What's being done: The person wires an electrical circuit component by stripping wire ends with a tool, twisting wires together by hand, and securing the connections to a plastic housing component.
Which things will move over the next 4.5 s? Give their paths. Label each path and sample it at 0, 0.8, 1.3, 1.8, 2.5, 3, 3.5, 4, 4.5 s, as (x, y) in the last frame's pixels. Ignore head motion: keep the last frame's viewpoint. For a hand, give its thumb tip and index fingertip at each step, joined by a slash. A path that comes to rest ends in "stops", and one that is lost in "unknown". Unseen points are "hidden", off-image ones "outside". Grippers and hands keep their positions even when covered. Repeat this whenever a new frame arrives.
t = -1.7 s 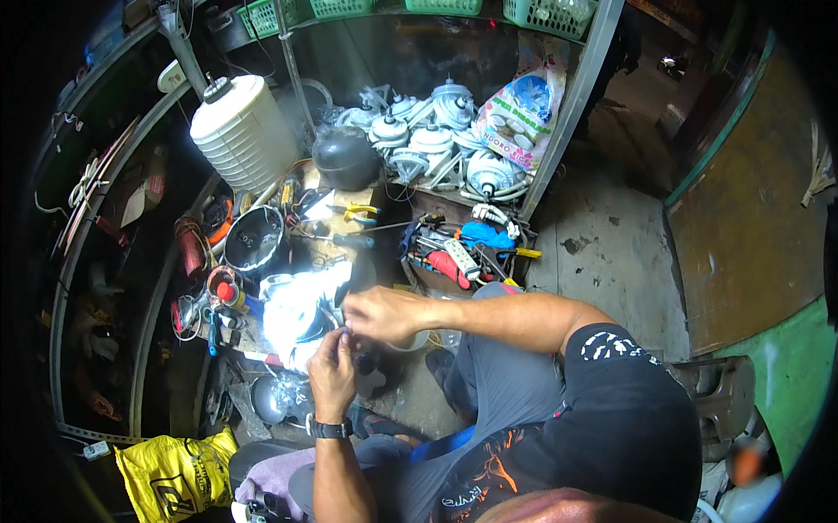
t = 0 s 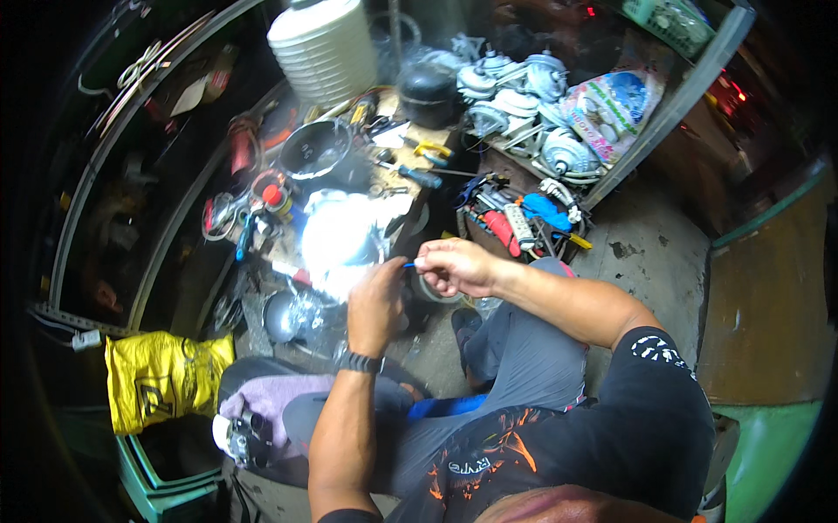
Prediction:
bundle of thin colored wires: (409, 265) (398, 261) (400, 259) (398, 260) (399, 260) (397, 260) (398, 260) (392, 257) (390, 258)
left hand: (399, 280)/(403, 261) (392, 271)/(393, 261) (390, 275)/(392, 262) (393, 270)/(397, 261) (392, 270)/(395, 261) (392, 271)/(394, 260) (397, 266)/(403, 261) (390, 262)/(394, 257) (388, 263)/(386, 261)
right hand: (420, 260)/(422, 268) (417, 263)/(410, 248) (418, 262)/(412, 243) (426, 260)/(413, 237) (422, 258)/(410, 246) (422, 254)/(408, 234) (421, 248)/(412, 230) (412, 262)/(403, 249) (406, 264)/(405, 260)

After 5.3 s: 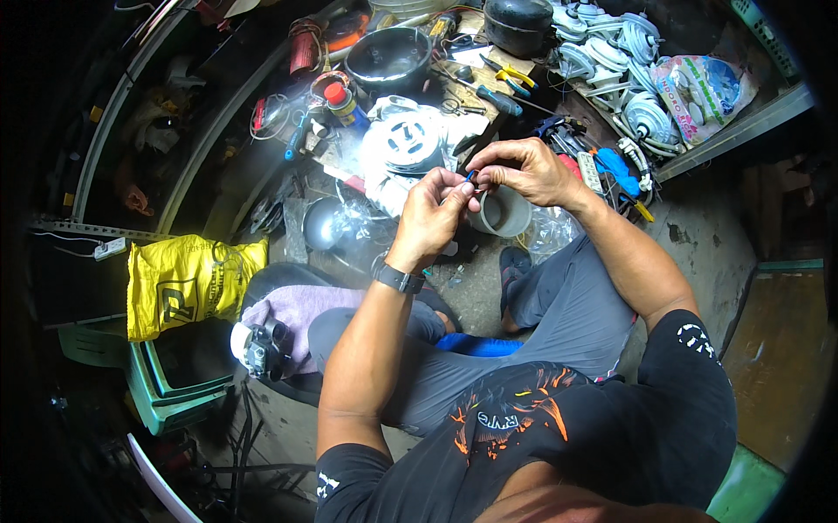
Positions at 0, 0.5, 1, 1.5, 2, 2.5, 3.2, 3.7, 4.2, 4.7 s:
bundle of thin colored wires: (471, 179) (468, 177) (432, 167) (427, 229) (463, 206) (458, 179) (444, 168) (440, 185) (415, 197) (397, 192)
left hand: (471, 184)/(469, 187) (469, 182)/(467, 183) (426, 160)/(436, 155) (399, 157)/(406, 152) (434, 164)/(443, 165) (454, 172)/(460, 175) (430, 167)/(437, 164) (428, 179)/(434, 178) (407, 184)/(411, 182) (388, 169)/(391, 171)
right hand: (483, 176)/(474, 169) (480, 174)/(471, 161) (467, 220)/(460, 181) (426, 243)/(415, 246) (490, 213)/(481, 196) (465, 168)/(462, 169) (462, 155)/(469, 147) (459, 176)/(455, 172) (470, 190)/(466, 161) (576, 185)/(592, 183)

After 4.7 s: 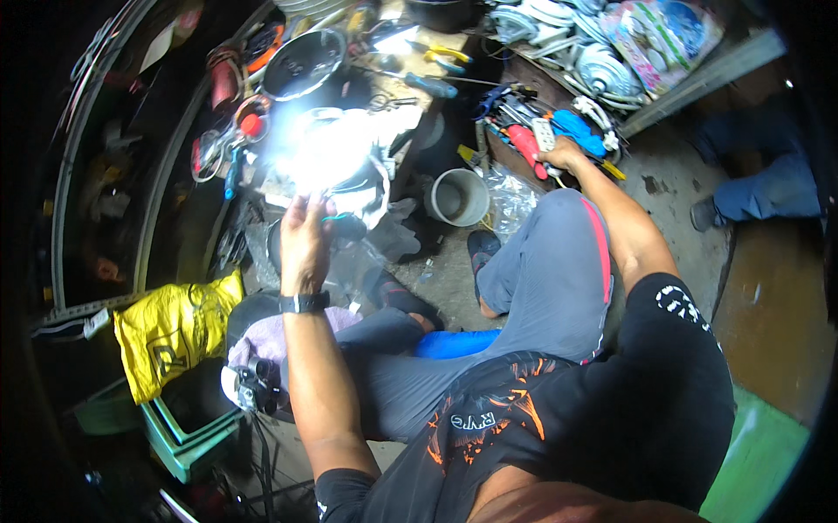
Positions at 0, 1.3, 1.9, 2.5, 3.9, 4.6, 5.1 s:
bundle of thin colored wires: (335, 212) (347, 206) (357, 210) (330, 203) (337, 201) (334, 214) (336, 211)
white power strip: (545, 137) (378, 176) (376, 179) (353, 189) hidden (351, 195) (361, 187)
left hand: (321, 191)/(326, 191) (336, 199)/(340, 196) (350, 204)/(350, 200) (315, 195)/(313, 193) (316, 192)/(313, 198) (328, 199)/(324, 190) (329, 200)/(326, 196)
right hand: (537, 156)/(554, 150) (404, 212)/(388, 151) (401, 210)/(386, 159) (380, 206)/(354, 166) unknown

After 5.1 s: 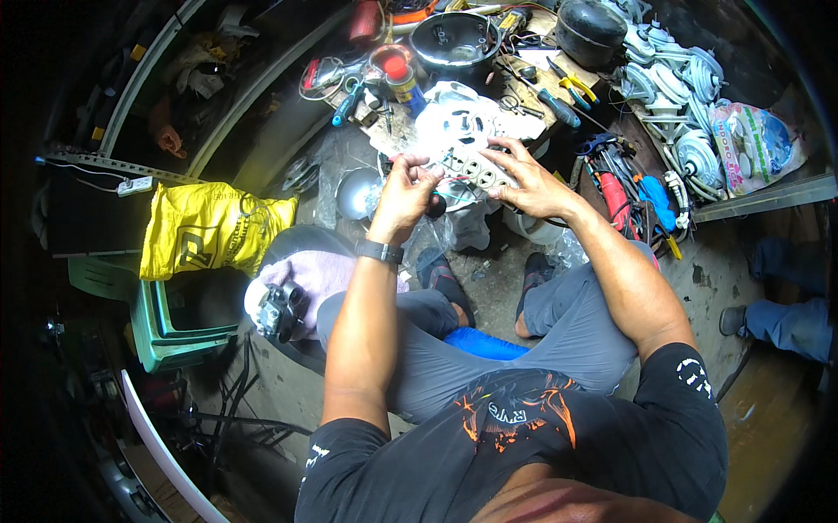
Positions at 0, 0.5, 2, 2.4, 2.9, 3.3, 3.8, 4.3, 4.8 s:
bundle of thin colored wires: (441, 180) (441, 180) (455, 176) (458, 178) (456, 173) stops
left hand: (441, 168)/(435, 163) (442, 169)/(437, 177) (449, 171)/(438, 169) (455, 174)/(451, 167) (454, 172)/(449, 173) (455, 173)/(450, 170) (454, 171)/(452, 166) (449, 170)/(444, 169) (458, 167)/(451, 163)

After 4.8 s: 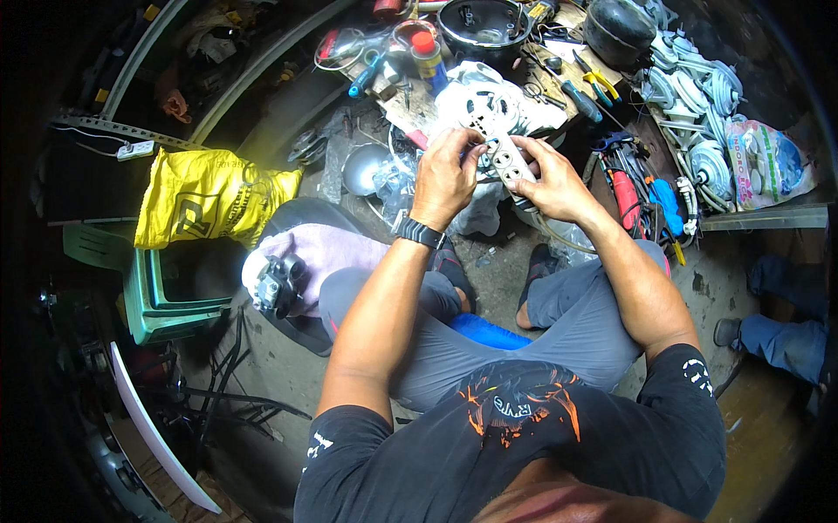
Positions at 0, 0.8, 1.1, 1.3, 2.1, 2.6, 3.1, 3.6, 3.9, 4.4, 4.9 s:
bundle of thin colored wires: (474, 152) (472, 151) (474, 150) (470, 151) (466, 159) (462, 164) (457, 161) (453, 162) (448, 162) stops
white power strip: (504, 156) (497, 155) (499, 153) (498, 152) (497, 164) (494, 173) (489, 171) (487, 173) stops
left hand: (481, 148)/(474, 144) (461, 130)/(452, 134) (466, 133)/(460, 132) (463, 136)/(454, 127) (465, 141)/(468, 136) (459, 146)/(460, 140) (451, 145)/(455, 141) (450, 145)/(452, 142) (446, 144)/(448, 141) stops
right hand: (513, 186)/(515, 139) (510, 187)/(512, 139) (511, 186)/(513, 138) (513, 183)/(515, 137) (518, 190)/(502, 146) (509, 114)/(511, 98) (488, 106)/(485, 96) (485, 110)/(488, 96) (482, 105)/(483, 95) stops

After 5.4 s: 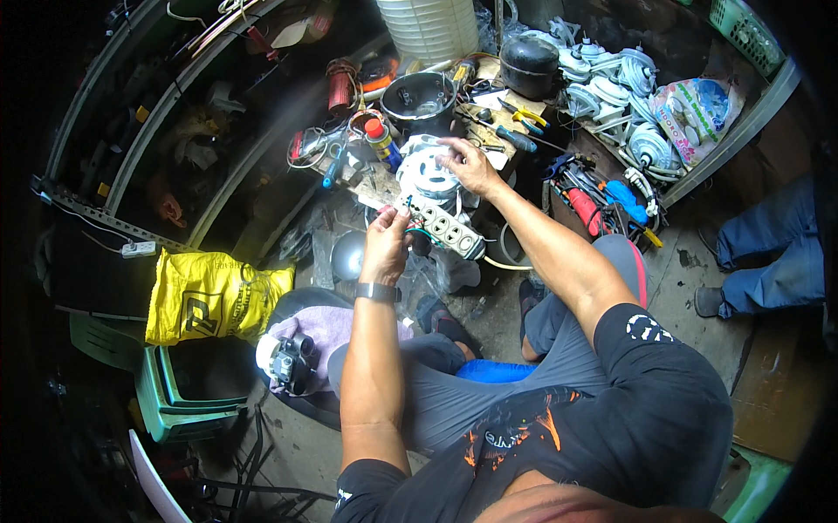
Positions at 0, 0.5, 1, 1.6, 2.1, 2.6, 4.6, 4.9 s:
bundle of thin colored wires: (411, 226) (413, 225) (409, 226) (409, 228) (401, 231) (395, 235) (643, 175) (639, 174)
white power strip: (444, 226) (446, 228) (441, 230) (441, 230) (431, 231) (427, 236) (634, 201) (633, 199)
round silver electric motor: (431, 173) (431, 173) (431, 173) (436, 169) (426, 175) (424, 184) (701, 198) (700, 199)
left hand: (406, 209)/(408, 207) (407, 209)/(408, 206) (406, 211)/(406, 206) (404, 211)/(405, 208) (397, 215)/(396, 212) (390, 221)/(391, 215) (641, 168)/(636, 167) (639, 169)/(635, 168)
right hand: (434, 163)/(438, 151) (431, 164)/(434, 158) (432, 161)/(433, 160) (442, 179)/(466, 155) (437, 177)/(454, 159) (434, 177)/(437, 177) (727, 212)/(709, 198) (726, 211)/(708, 199)

